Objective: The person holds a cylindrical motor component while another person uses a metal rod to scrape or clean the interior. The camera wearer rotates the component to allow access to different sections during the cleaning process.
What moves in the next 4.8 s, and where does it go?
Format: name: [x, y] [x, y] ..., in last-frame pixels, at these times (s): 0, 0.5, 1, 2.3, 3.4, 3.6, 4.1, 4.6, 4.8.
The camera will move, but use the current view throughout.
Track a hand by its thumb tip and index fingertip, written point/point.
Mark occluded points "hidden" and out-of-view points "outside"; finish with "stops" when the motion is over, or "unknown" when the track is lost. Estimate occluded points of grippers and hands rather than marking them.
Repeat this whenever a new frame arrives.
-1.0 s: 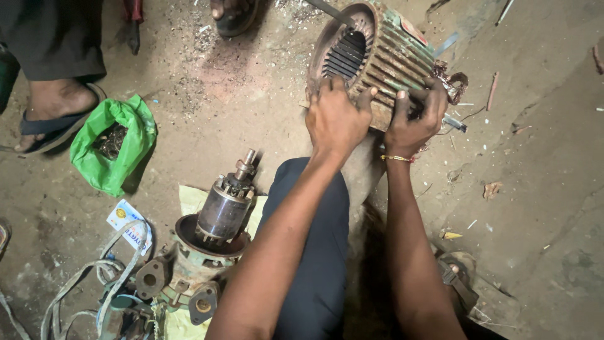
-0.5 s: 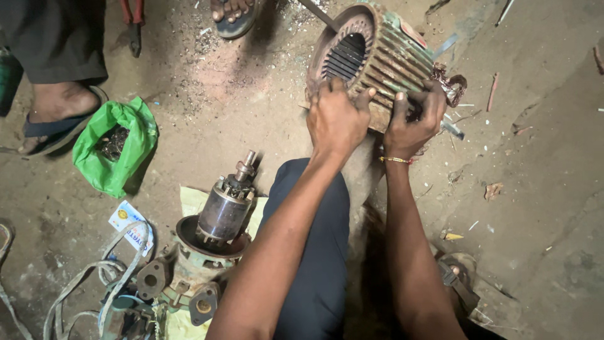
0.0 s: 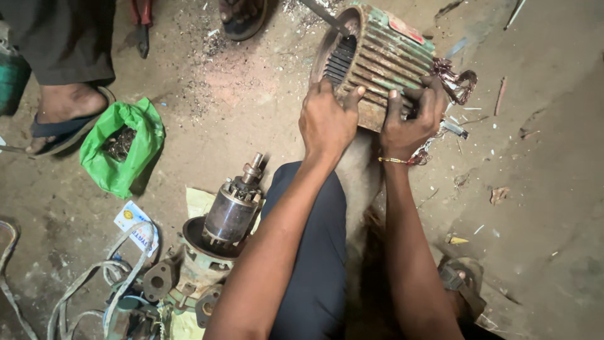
left hand: [357, 88]/[328, 84] [364, 89]/[334, 88] [369, 89]/[335, 87] [370, 89]/[337, 88] [377, 96]/[346, 89] [375, 95]/[347, 91] [363, 89]/[336, 88] stops
right hand: [395, 92]/[405, 96] [399, 92]/[410, 96] [402, 93]/[415, 99] [402, 92]/[415, 101] [409, 94]/[419, 103] [408, 97]/[418, 103] [398, 93]/[410, 97] stops

